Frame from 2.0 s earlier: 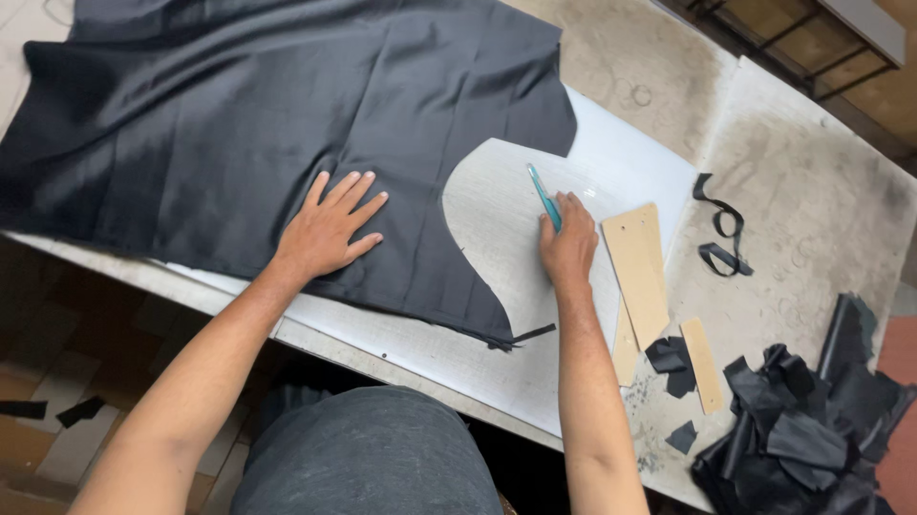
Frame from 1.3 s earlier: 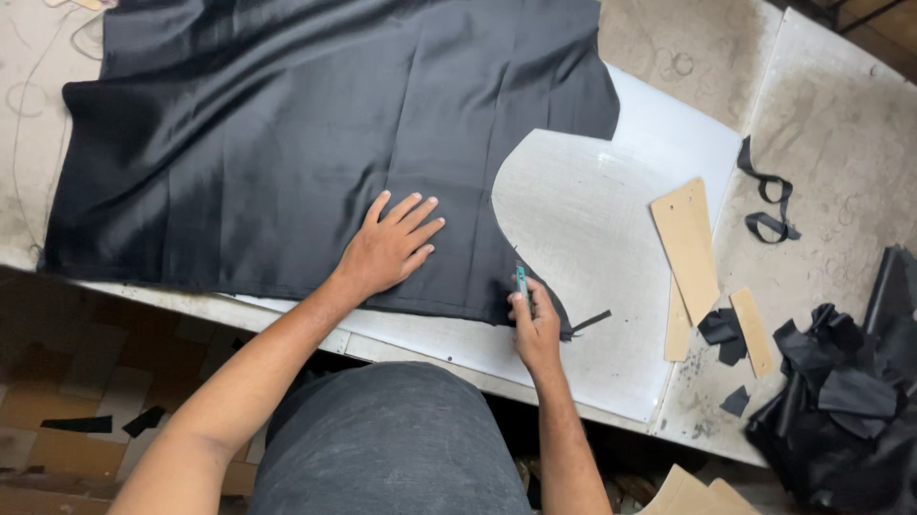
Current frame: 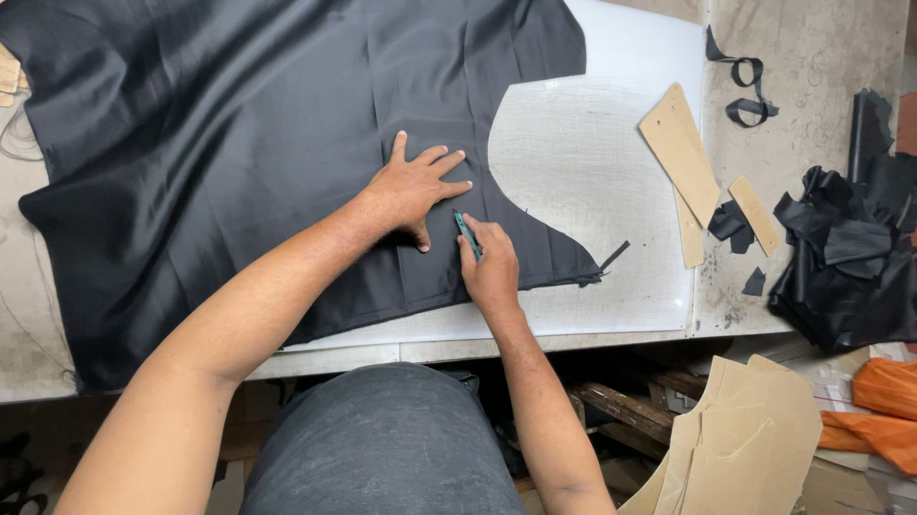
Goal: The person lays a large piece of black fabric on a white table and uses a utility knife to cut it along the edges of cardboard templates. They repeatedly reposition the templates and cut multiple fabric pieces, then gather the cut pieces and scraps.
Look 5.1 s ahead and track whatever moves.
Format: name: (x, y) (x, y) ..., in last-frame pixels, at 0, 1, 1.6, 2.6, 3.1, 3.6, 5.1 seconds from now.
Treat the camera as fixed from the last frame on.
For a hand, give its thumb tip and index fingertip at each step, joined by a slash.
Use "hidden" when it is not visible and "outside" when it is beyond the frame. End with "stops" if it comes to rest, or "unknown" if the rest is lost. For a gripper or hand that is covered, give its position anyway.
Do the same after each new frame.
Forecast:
large black fabric sheet: (287, 157) (287, 157) (287, 157) (287, 157) (287, 157) hidden (314, 202)
teal utility knife: (467, 235) (480, 221) (609, 243) (660, 223) (674, 241) stops
curved black fabric offcut: hidden hidden (526, 262) (570, 272) (798, 224) (838, 213) (838, 213)
left hand: (419, 258)/(466, 189) (464, 260)/(456, 184) (465, 262)/(460, 191) (511, 268)/(504, 251) (420, 232)/(404, 188) unknown
right hand: (462, 238)/(464, 217) (492, 232)/(479, 218) (598, 249)/(595, 229) (633, 237)/(658, 205) (783, 248)/(786, 246) (624, 112)/(643, 97) (594, 282)/(602, 265)

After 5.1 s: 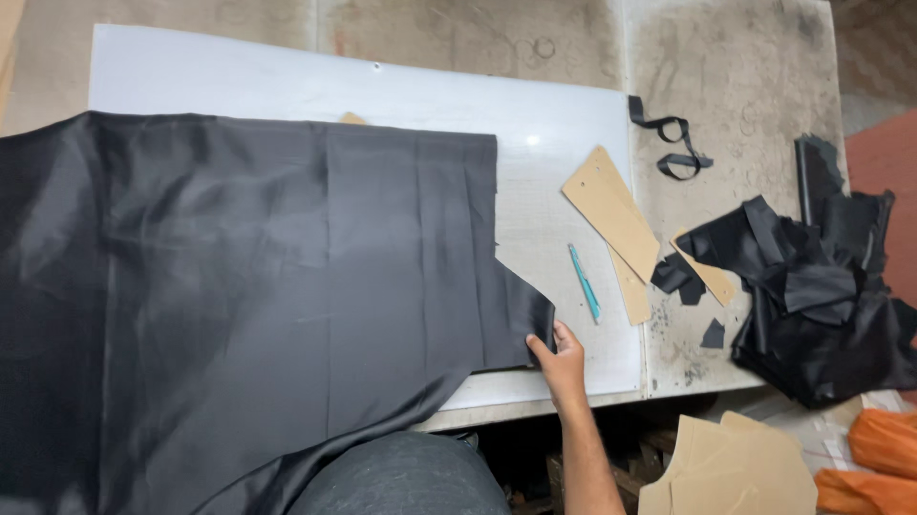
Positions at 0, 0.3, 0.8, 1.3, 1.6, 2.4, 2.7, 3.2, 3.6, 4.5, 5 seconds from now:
large black fabric sheet: (244, 293) (277, 280) (292, 287) (241, 279) stops
teal utility knife: (585, 283) (585, 283) (585, 283) (585, 283) (566, 284) (518, 350) (537, 348) (539, 348) (452, 298) (540, 277) (435, 317)
left hand: (72, 391)/(44, 390) (224, 352)/(209, 324) (337, 283)/(331, 240) (267, 266)/(378, 231) (261, 275)/(387, 235) (402, 343)/(402, 266) (416, 346)/(422, 277) (401, 316)/(409, 293) (408, 302)/(399, 251) (413, 318)/(404, 253) (400, 311)/(420, 268)
right hand: (529, 335)/(537, 316) (526, 335)/(540, 321) (523, 332)/(542, 319) (562, 314)/(573, 301) (561, 299)/(569, 284) (473, 361)/(494, 331) (499, 342)/(522, 322) (538, 353)/(538, 330) (455, 303)/(447, 288) (546, 283)/(532, 271) (430, 322)/(432, 298)

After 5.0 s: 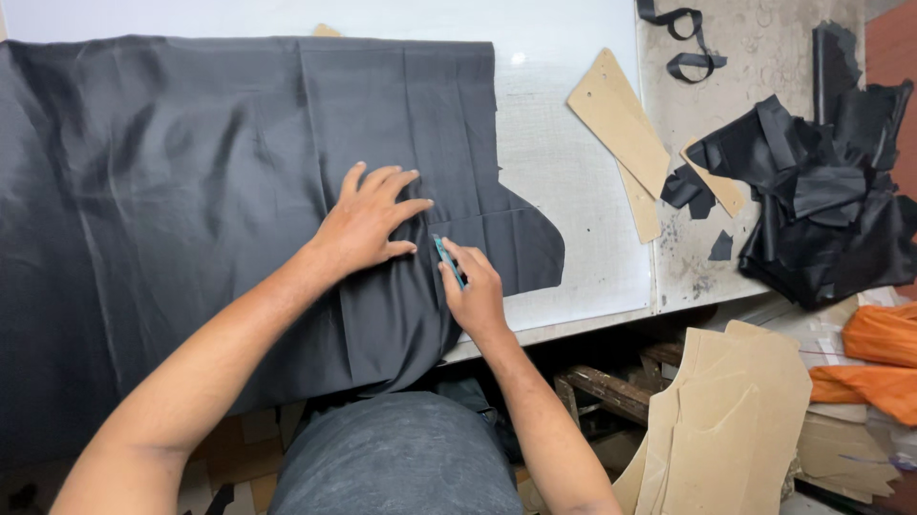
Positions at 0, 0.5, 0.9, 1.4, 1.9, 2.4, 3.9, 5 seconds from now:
large black fabric sheet: (244, 215) (244, 215) (244, 215) (244, 215) (244, 215) (244, 215) (244, 215) (266, 213)
teal utility knife: (450, 260) (444, 264) (457, 336) (546, 312) (541, 274) (597, 284) (697, 212) (697, 212)
small black fabric offcut: hidden hidden (510, 257) (510, 257) (510, 263) (574, 250) hidden hidden
left hand: (412, 255)/(432, 208) (416, 240)/(464, 232) (414, 236)/(461, 232) (433, 236)/(465, 239) (474, 265)/(504, 219) (548, 272)/(561, 267) (113, 359)/(72, 358) (166, 316)/(67, 272)
right hand: (444, 266)/(445, 240) (438, 264)/(436, 242) (456, 338)/(450, 317) (557, 304)/(542, 293) (532, 278)/(541, 270) (568, 287)/(590, 238) (611, 194)/(619, 180) unknown

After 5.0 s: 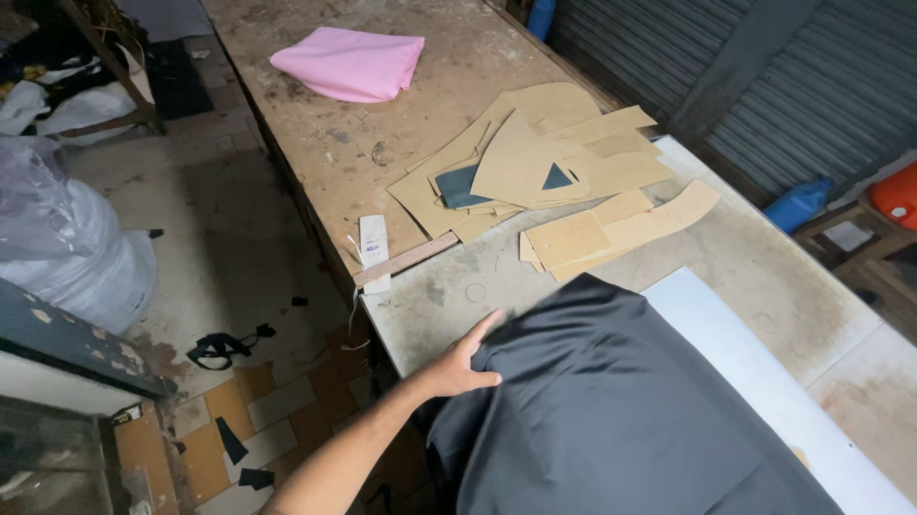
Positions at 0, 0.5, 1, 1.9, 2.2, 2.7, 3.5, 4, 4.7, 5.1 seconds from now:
large black fabric sheet: (616, 415) (521, 508) (810, 508) (571, 501) outside outside outside outside outside outside
left hand: (496, 383)/(500, 324) (466, 406)/(492, 391) (607, 313)/(608, 301) outside outside outside outside outside outside outside

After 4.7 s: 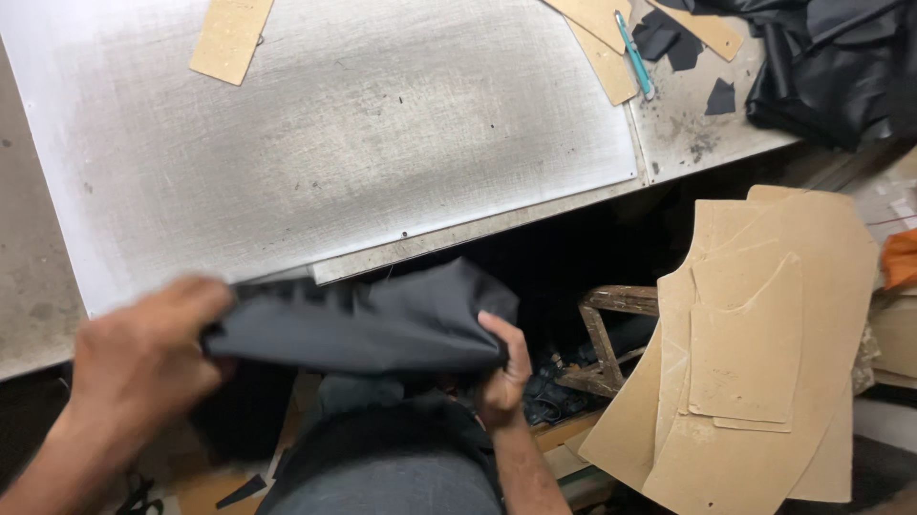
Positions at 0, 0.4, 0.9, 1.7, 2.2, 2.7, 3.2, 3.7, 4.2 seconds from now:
large black fabric sheet: (365, 326) (700, 436) (485, 427) hidden hidden hidden hidden hidden hidden
teal utility knife: (633, 54) (633, 54) (633, 54) (633, 54) (633, 54) (633, 54) (633, 54) (666, 97) (758, 120)
wide tapered cardboard template: (595, 14) (595, 14) (595, 14) (595, 14) (595, 14) (595, 14) (595, 14) (595, 14) (554, 50)
rectangular cardboard template: (232, 36) (232, 36) (232, 36) (232, 36) (232, 36) (232, 36) (311, 8) (619, 25) (625, 24)
left hand: (245, 338)/(237, 313) (449, 398)/(479, 355) (403, 437)/(425, 424) (449, 488)/(432, 489) (435, 388)/(419, 383) (442, 255)/(458, 240) (321, 56)/(260, 5) (602, 27)/outside (595, 54)/outside
right hand: (497, 348)/(487, 323) (585, 369)/(625, 357) (552, 429)/(566, 421) (514, 424)/(528, 411) (506, 410)/(472, 404) (366, 316)/(375, 295) (634, 178)/(638, 168) (678, 104)/(685, 98) (752, 133)/(742, 126)

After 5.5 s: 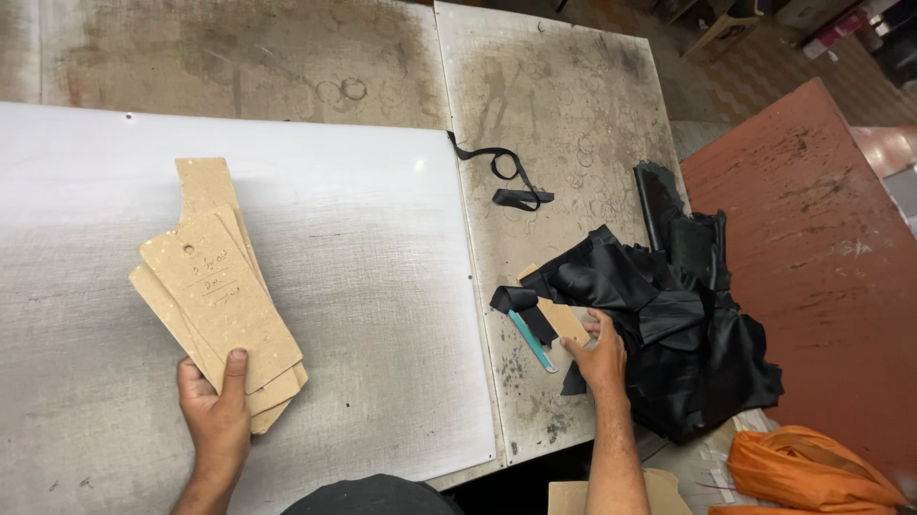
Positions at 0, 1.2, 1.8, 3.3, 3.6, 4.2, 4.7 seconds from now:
wide tapered cardboard template: (208, 318) outside hidden hidden hidden hidden hidden
long cardboard template: (222, 229) outside hidden hidden hidden hidden hidden
rectangular cardboard template: (222, 300) outside hidden hidden hidden hidden hidden
stack of cut black fabric pieces: (666, 339) (666, 339) (666, 339) (642, 361) (639, 364) (468, 311) (409, 322)
left hand: (235, 352)/(220, 347) outside (385, 382)/(409, 386) (401, 402)/(418, 402) (403, 403)/(417, 402) (435, 307)/(434, 300) (366, 312)/(329, 265)

